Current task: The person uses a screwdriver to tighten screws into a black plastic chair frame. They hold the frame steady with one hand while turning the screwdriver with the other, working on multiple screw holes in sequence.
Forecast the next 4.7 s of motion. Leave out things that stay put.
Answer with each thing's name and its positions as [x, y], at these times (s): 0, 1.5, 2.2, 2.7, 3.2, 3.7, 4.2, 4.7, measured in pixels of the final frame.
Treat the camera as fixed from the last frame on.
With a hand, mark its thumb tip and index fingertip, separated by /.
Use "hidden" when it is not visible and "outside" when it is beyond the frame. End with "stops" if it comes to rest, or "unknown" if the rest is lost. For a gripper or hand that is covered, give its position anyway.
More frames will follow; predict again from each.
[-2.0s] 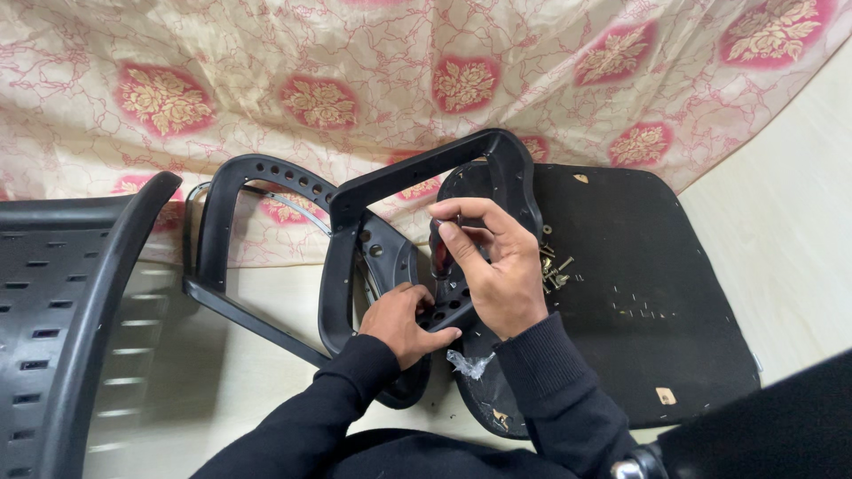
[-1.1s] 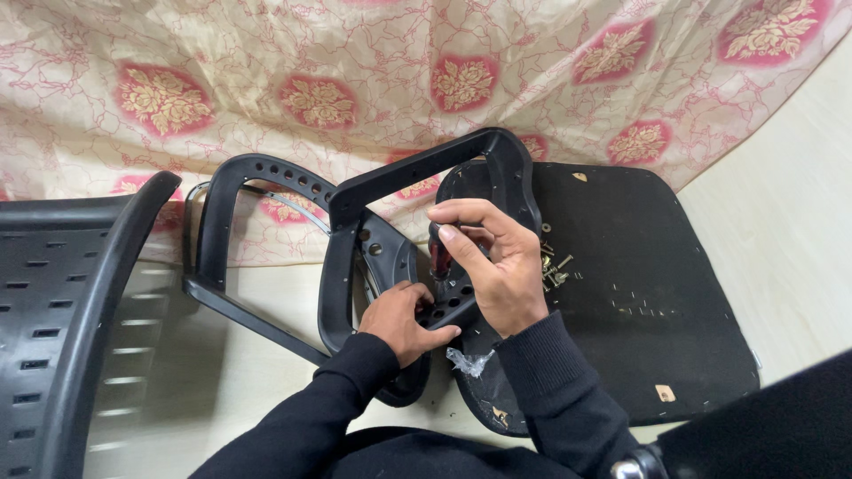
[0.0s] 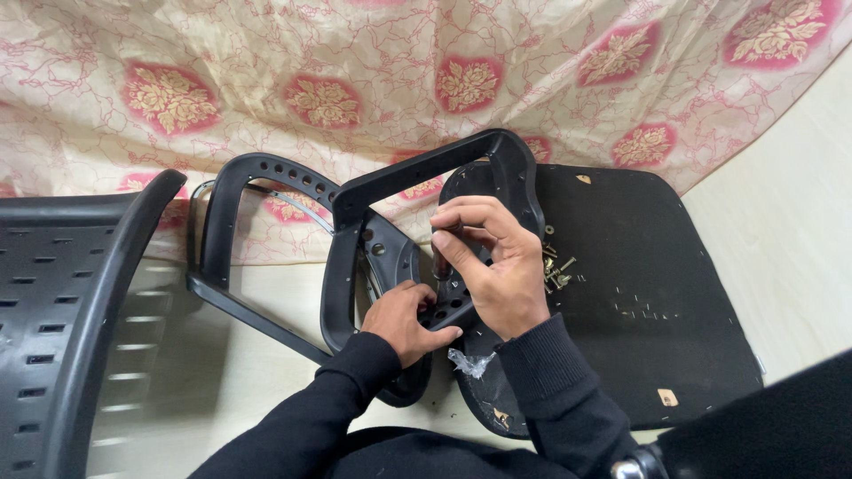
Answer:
red and black screwdriver: [442, 257] [452, 254] [466, 247] [456, 250] [454, 256] [449, 255] [443, 258] [429, 267]
right hand: [437, 238]/[439, 222] [468, 229]/[457, 215] [476, 232]/[480, 203] [450, 246]/[457, 213] [442, 247]/[453, 221] [457, 235]/[449, 213] [439, 245]/[437, 220] [422, 264]/[422, 233]

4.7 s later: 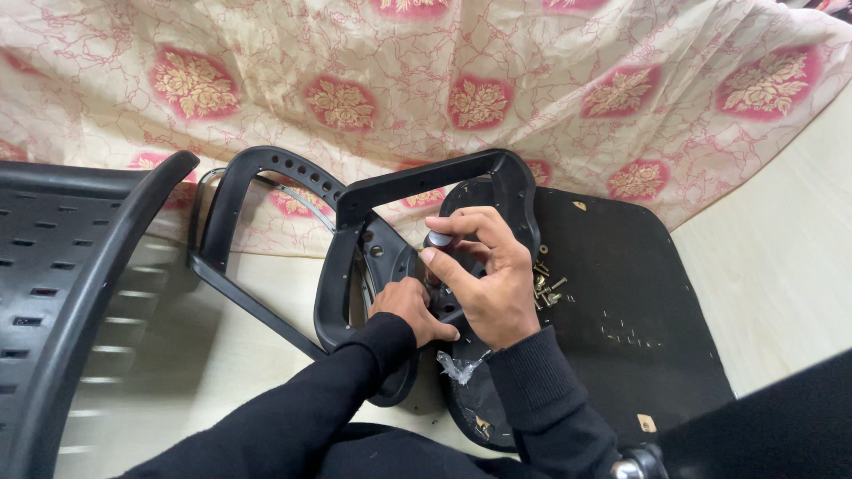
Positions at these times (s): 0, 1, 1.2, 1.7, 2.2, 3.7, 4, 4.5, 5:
red and black screwdriver: [435, 259] [447, 253] [446, 253] [467, 248] [474, 253] [508, 247] [462, 269] [454, 298] [462, 309]
left hand: [453, 337]/[422, 315] [451, 342]/[417, 315] [449, 340]/[418, 316] [441, 324]/[426, 311] [427, 316]/[425, 311] [430, 322]/[425, 318] [430, 324]/[428, 313] [435, 322]/[406, 304] [439, 327]/[426, 321]
right hand: [429, 256]/[432, 227] [452, 243]/[448, 210] [455, 243]/[450, 210] [462, 244]/[474, 212] [474, 243]/[486, 211] [503, 217]/[515, 185] [443, 268]/[444, 255] [439, 313]/[437, 290] [449, 320]/[449, 295]

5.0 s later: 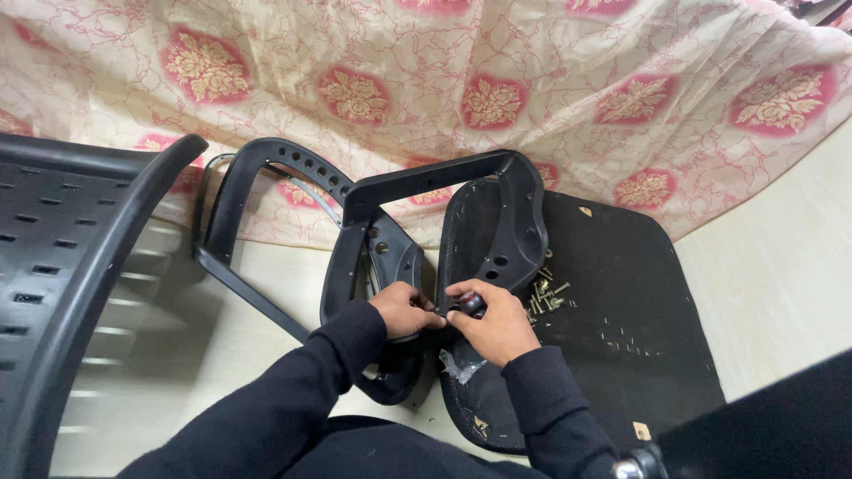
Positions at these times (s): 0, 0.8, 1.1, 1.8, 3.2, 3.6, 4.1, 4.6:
red and black screwdriver: [466, 306] [566, 232] [559, 209] [538, 201] [537, 222] [540, 221] [530, 212] [524, 214]
left hand: [441, 323]/[428, 316] [439, 344]/[421, 308] [456, 338]/[424, 308] [515, 291]/[473, 255] [491, 258]/[468, 261] [493, 258]/[469, 263] [497, 259]/[478, 258] [495, 258]/[478, 261]
right hand: [453, 316]/[454, 292] [550, 213]/[568, 198] [551, 187]/[574, 173] [525, 183]/[544, 174] [552, 185]/[532, 208] [552, 183]/[534, 208] [553, 168]/[529, 183] [535, 165]/[524, 191]

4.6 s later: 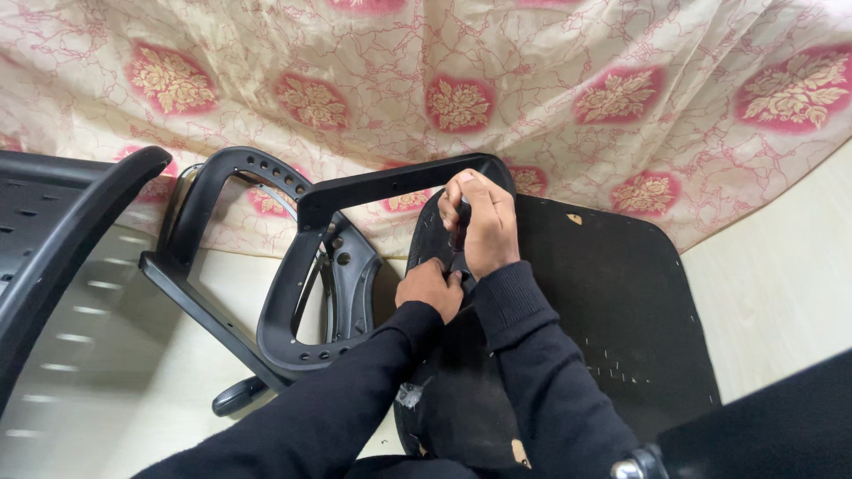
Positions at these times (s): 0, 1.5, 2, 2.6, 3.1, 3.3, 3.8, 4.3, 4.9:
left hand: [458, 275]/[443, 278] [467, 292]/[443, 281] [455, 276]/[442, 275] [457, 275]/[443, 276] [457, 276]/[442, 277] [455, 275]/[440, 277] [455, 286]/[441, 278] [455, 276]/[441, 277] [457, 278]/[442, 280]
right hand: [470, 176]/[461, 204] [463, 187]/[456, 206] [488, 170]/[478, 184] [476, 158]/[461, 191] [482, 163]/[472, 212] [491, 164]/[469, 198] [433, 173]/[430, 217] [470, 156]/[465, 202] [446, 169]/[446, 210]

